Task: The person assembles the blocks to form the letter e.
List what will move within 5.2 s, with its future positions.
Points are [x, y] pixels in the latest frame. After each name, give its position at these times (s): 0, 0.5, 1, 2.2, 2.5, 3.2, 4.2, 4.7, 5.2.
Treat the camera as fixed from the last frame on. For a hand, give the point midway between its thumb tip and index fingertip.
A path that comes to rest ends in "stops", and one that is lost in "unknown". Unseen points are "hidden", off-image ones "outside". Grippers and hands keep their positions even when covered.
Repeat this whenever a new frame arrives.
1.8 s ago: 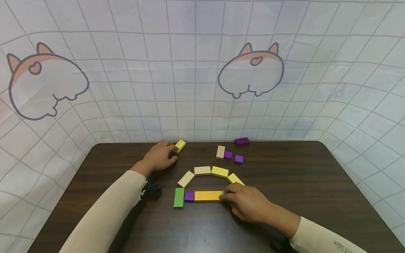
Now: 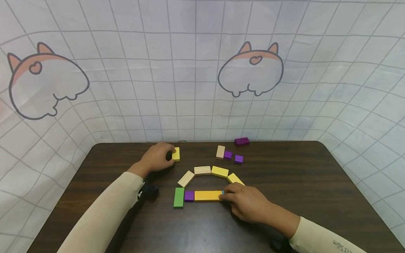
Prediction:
yellow rectangular block: [176, 154] [173, 159] [176, 166] [179, 186] [179, 191] [180, 205] [181, 217] stops
left hand: [175, 155] [173, 159] [175, 167] [177, 188] [178, 193] [178, 206] [180, 219] stops

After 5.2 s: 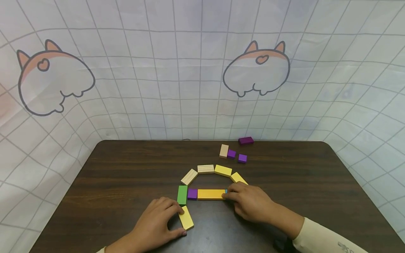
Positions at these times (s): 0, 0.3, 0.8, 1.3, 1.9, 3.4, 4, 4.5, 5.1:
left hand: [185, 219] [186, 219] [186, 219] [185, 213] [198, 191] [208, 193] stops
right hand: [228, 196] [228, 196] [228, 196] [228, 196] [228, 197] [228, 196] [235, 174] [231, 153] [223, 153]

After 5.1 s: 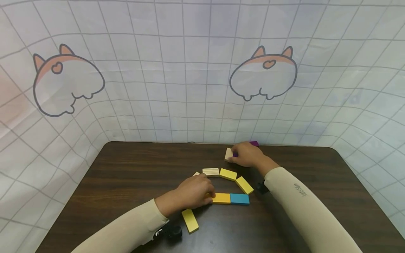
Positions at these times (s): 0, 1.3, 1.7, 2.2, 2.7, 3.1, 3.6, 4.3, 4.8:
plain wooden block: [228, 154] [228, 153] [228, 152] [232, 159] [233, 175] [233, 185] [232, 197] [224, 212] [219, 220]
right hand: [228, 156] [230, 156] [231, 152] [234, 159] [235, 175] [236, 184] [234, 196] [227, 209] [222, 217]

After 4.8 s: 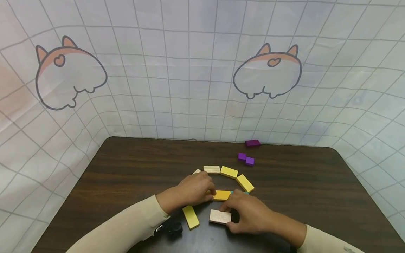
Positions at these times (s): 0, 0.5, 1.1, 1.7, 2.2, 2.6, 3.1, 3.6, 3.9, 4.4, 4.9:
plain wooden block: [220, 217] [216, 225] [212, 230] [209, 233] stops
right hand: [223, 215] [218, 223] [215, 227] [212, 231] [211, 232] [212, 228] [224, 202] [238, 171] [243, 158] [247, 148] [250, 144]

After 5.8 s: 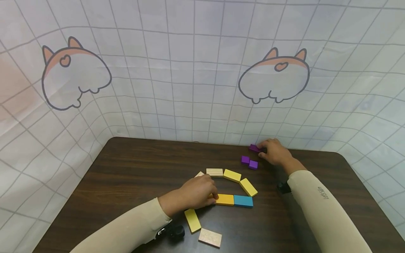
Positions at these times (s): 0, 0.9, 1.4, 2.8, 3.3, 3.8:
dark purple rectangular block: [256, 149] [259, 154] [257, 164] [248, 205] [245, 217] [239, 230]
right hand: [256, 150] [258, 155] [257, 164] [247, 203] [244, 213] [239, 225]

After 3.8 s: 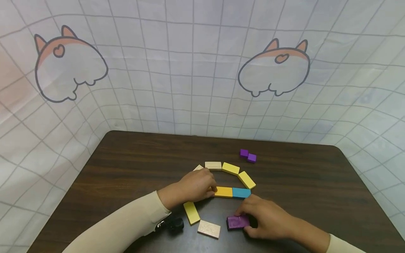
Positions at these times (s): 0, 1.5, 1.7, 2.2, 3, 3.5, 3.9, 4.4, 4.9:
dark purple rectangular block: [238, 222] [232, 230] stops
right hand: [238, 218] [232, 227] [232, 227] [232, 228] [239, 197] [249, 170] [250, 159] stops

